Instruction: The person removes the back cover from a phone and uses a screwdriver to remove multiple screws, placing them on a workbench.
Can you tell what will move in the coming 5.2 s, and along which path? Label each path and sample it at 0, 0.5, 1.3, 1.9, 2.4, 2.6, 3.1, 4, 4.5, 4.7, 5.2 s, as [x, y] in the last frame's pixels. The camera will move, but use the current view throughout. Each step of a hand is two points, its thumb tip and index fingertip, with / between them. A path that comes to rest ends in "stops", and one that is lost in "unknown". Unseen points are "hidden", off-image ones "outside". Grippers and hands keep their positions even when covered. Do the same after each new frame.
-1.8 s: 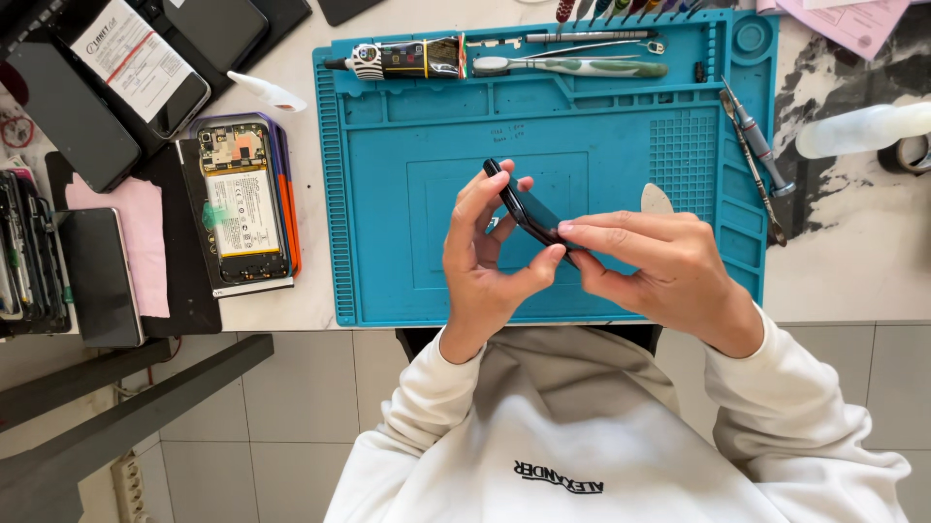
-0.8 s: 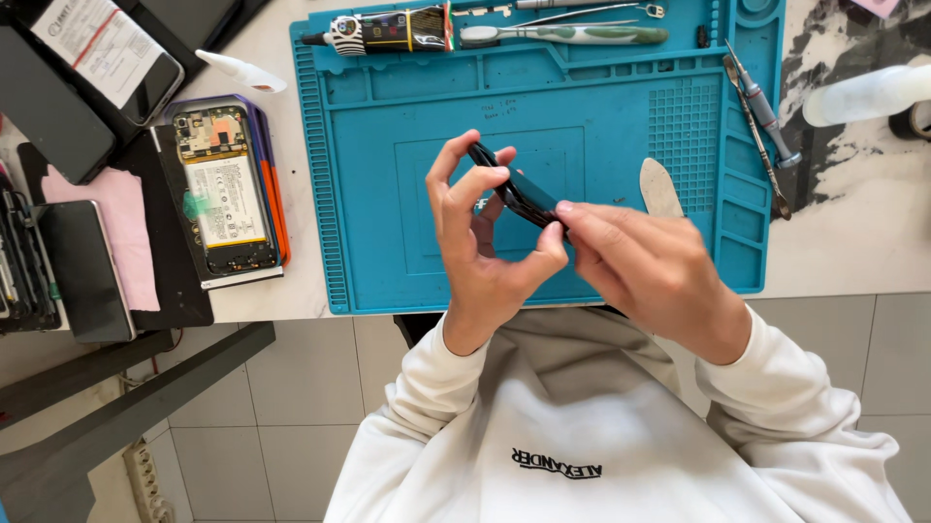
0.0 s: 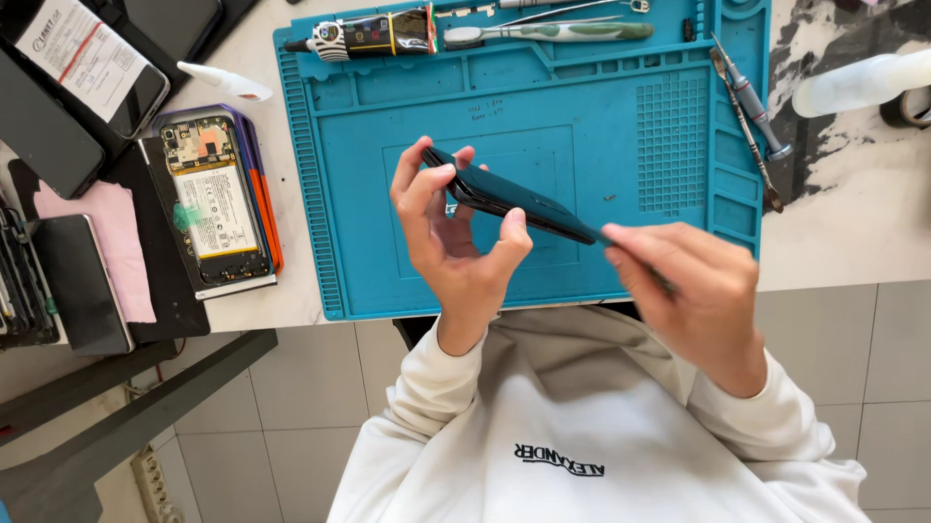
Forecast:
black smartphone body: [503, 202] [498, 200] [507, 210] [504, 210] [505, 214] [507, 215] [498, 211] [475, 213] [473, 214] [485, 216] [497, 236]
dark phone back cover: [515, 196] [510, 193] [521, 200] [517, 198] [518, 203] [521, 202] [512, 197] [483, 184] [493, 165] [518, 156] [542, 154]
flat metal pry tool with black handle: [637, 263] [563, 234] [579, 238] [586, 239] [593, 242] [599, 243] [592, 237] hidden hidden hidden [656, 216]
left hand: [519, 219]/[455, 176] [534, 223]/[473, 191] [536, 227]/[488, 203] [533, 225]/[482, 198] [532, 233]/[486, 198] [532, 230]/[489, 195] [512, 229]/[458, 185] [446, 213]/[385, 164] [432, 215]/[383, 169] [439, 221]/[391, 167] [440, 244]/[402, 180]
right hand: [615, 247]/[609, 234] [587, 249]/[576, 237] [594, 252]/[585, 237] [600, 258]/[592, 239] [612, 266]/[599, 245] [618, 265]/[605, 245] [606, 256]/[592, 232] [587, 221]/[566, 208] [587, 195]/[578, 187] [618, 188]/[606, 178] [655, 183]/[653, 178]

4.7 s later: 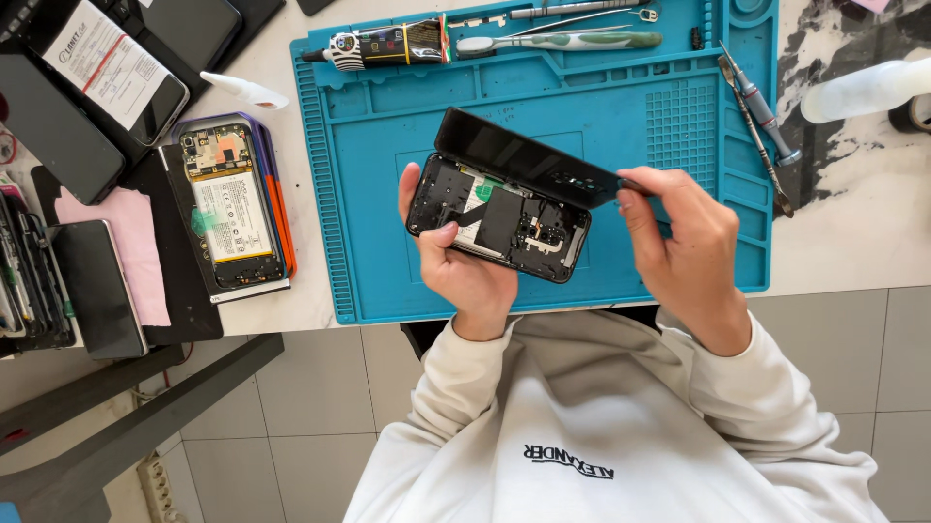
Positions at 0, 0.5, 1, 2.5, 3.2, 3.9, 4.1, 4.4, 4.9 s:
black smartphone body: [498, 218] [511, 238] [523, 256] [505, 246] [536, 222] [523, 231] [527, 226] [523, 233] [523, 233]
dark phone back cover: [531, 158] [555, 156] [560, 162] [652, 108] [648, 129] [632, 143] [638, 140] [552, 174] [329, 172]
flat metal pry tool with black handle: hidden [674, 213] [707, 205] [758, 217] [761, 192] [731, 182] [740, 178] [651, 192] [659, 196]
left hand: [452, 223]/[405, 170] [454, 245]/[418, 182] [453, 266]/[411, 207] [453, 236]/[411, 204] [532, 243]/[451, 191] [509, 269]/[462, 197] [517, 278]/[456, 193] [477, 208]/[442, 147] [339, 233]/[277, 206]
right hand: [631, 189]/[619, 179] [668, 184]/[666, 179] [683, 183]/[680, 156] [708, 175]/[781, 140] [704, 165]/[744, 125] [693, 162]/[709, 129] [700, 158]/[720, 124] [621, 183]/[632, 136] [685, 152]/[665, 132]

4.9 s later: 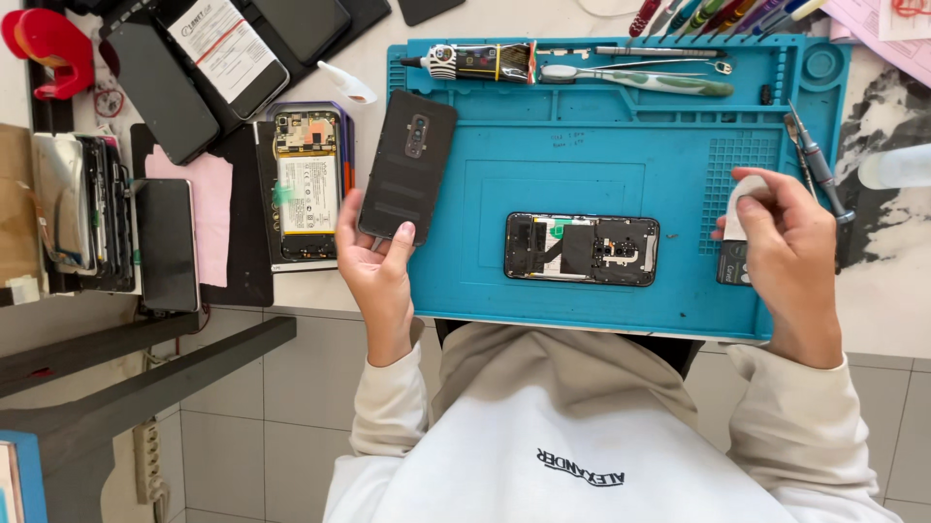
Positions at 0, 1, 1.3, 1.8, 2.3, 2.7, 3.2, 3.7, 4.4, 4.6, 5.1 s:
black smartphone body: [580, 248] [577, 244] [587, 241] [587, 241] [591, 244] [588, 238] [588, 237] [584, 238] [577, 231] [580, 234] [590, 231]
flat metal pry tool with black handle: [740, 230] [733, 200] stops
gray precision screwdriver: [819, 167] [819, 167] [817, 162] [840, 147] outside [732, 196] [649, 197] [636, 208] [630, 195] stops
left hand: [409, 225]/[356, 192] [573, 283]/[573, 215] [582, 279]/[574, 212] [586, 279]/[573, 217] [584, 278]/[580, 222] [584, 276]/[575, 212] [578, 275]/[584, 226] [596, 274]/[566, 228] [649, 310]/[656, 273] [623, 297]/[628, 272] [581, 220]/[588, 197]
right hand: [748, 198]/[730, 177] [645, 257]/[672, 195] [824, 195]/[828, 172] [852, 168]/[858, 140] outside [711, 211]/[817, 168] [632, 215]/[675, 187] [612, 222]/[638, 216] [618, 212]/[646, 192] [613, 223]/[639, 199] [616, 213]/[635, 197]

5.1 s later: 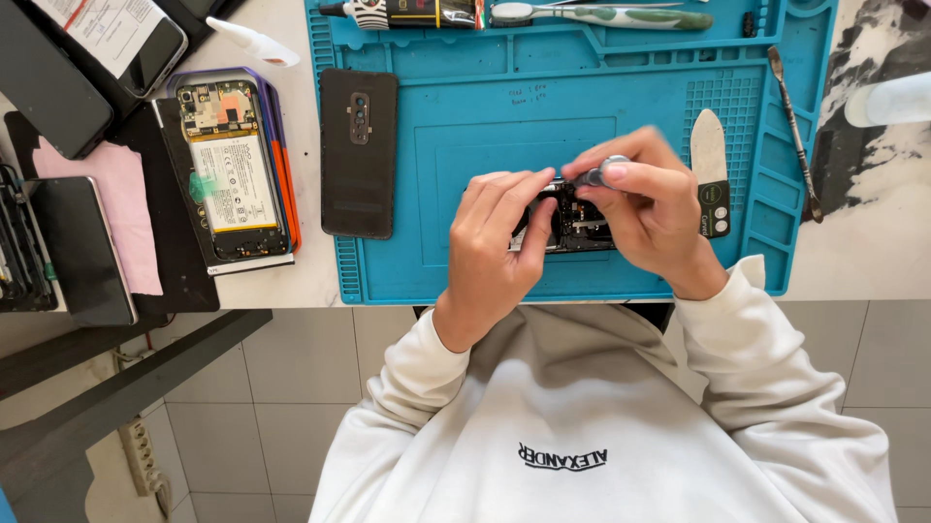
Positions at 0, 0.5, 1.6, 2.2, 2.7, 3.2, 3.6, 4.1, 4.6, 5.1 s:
gray precision screwdriver: [595, 176] [600, 176] [600, 171] [592, 165] [592, 172] [589, 173] [588, 171] [593, 169] [629, 164] [609, 162]
left hand: [545, 197]/[551, 170] [602, 163]/[617, 139] [597, 155]/[632, 132] [536, 143]/[544, 119] [549, 185]/[553, 182] stops
right hand: [584, 186]/[604, 169] [588, 189]/[606, 167] [598, 179]/[603, 162] [581, 196]/[598, 163] [593, 188]/[591, 162] [581, 186]/[596, 167] [572, 196]/[597, 160] [584, 189]/[604, 162] [612, 180]/[669, 145] [594, 175]/[634, 140]

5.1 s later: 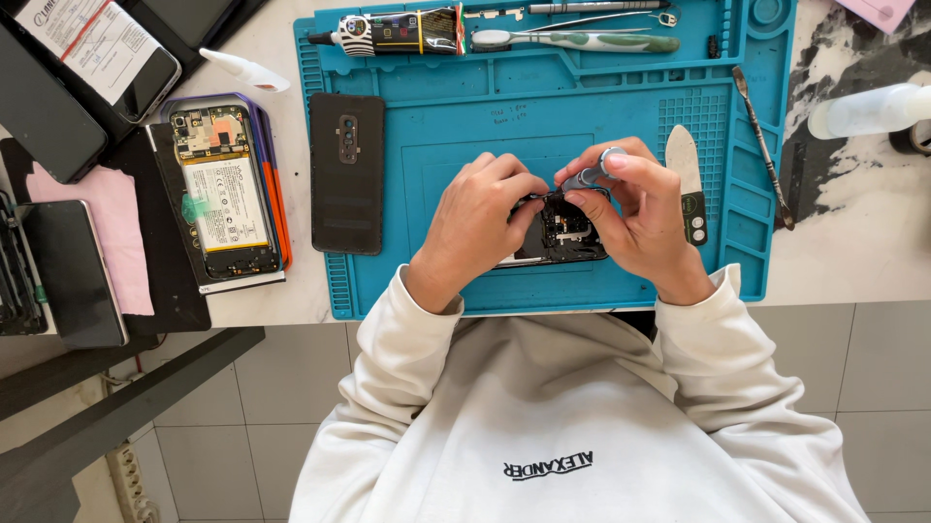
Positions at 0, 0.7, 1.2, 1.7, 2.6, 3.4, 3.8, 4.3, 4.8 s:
gray precision screwdriver: [586, 179] [575, 190] [586, 190] [583, 189] [576, 189] [573, 196] [596, 188] [624, 173] [626, 171]
left hand: [538, 199]/[541, 195] [536, 199]/[541, 196] [537, 200]/[541, 196] [537, 200]/[541, 196] [536, 201]/[539, 196] [536, 201]/[541, 195] [538, 202]/[542, 196] [513, 186]/[512, 186] [420, 156]/[421, 153]
right hand: [573, 190]/[607, 158] [572, 200]/[589, 178] [570, 199]/[597, 184] [568, 198]/[595, 182] [578, 201]/[587, 187] [562, 209]/[588, 189] [578, 204]/[619, 182] [604, 189]/[658, 161] [607, 188]/[657, 155]

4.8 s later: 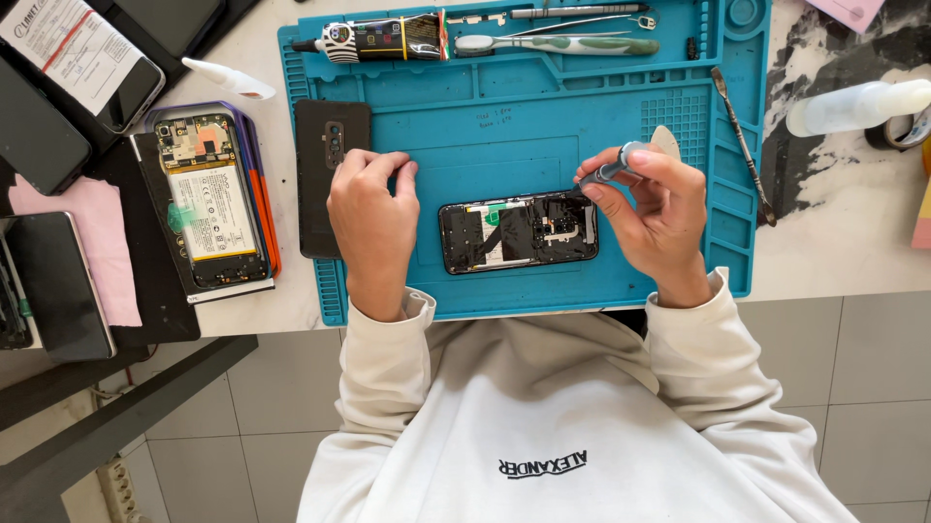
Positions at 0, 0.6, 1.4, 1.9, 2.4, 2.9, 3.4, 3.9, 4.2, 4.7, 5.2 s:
gray precision screwdriver: [610, 170] [616, 185] [615, 186] [609, 198] [593, 198] [602, 187] [609, 191] [610, 184] [610, 183] [608, 182] [594, 185]
left hand: [406, 160]/[407, 156] [404, 160]/[403, 154] [400, 164]/[401, 156] [400, 167]/[404, 157] [558, 192]/[576, 169] [625, 187]/[639, 173] [599, 185]/[655, 165] [608, 178]/[645, 162] [608, 178]/[652, 162] [602, 173]/[636, 175] [560, 167]/[580, 147]
right hand: [592, 188]/[638, 153] [588, 196]/[641, 183] [589, 194]/[639, 185] [587, 206]/[623, 201] [587, 214]/[608, 207] [607, 200]/[629, 189] [620, 188]/[625, 185] [621, 185]/[620, 185] [613, 189]/[624, 183] [620, 192]/[620, 184] [595, 204]/[619, 187]

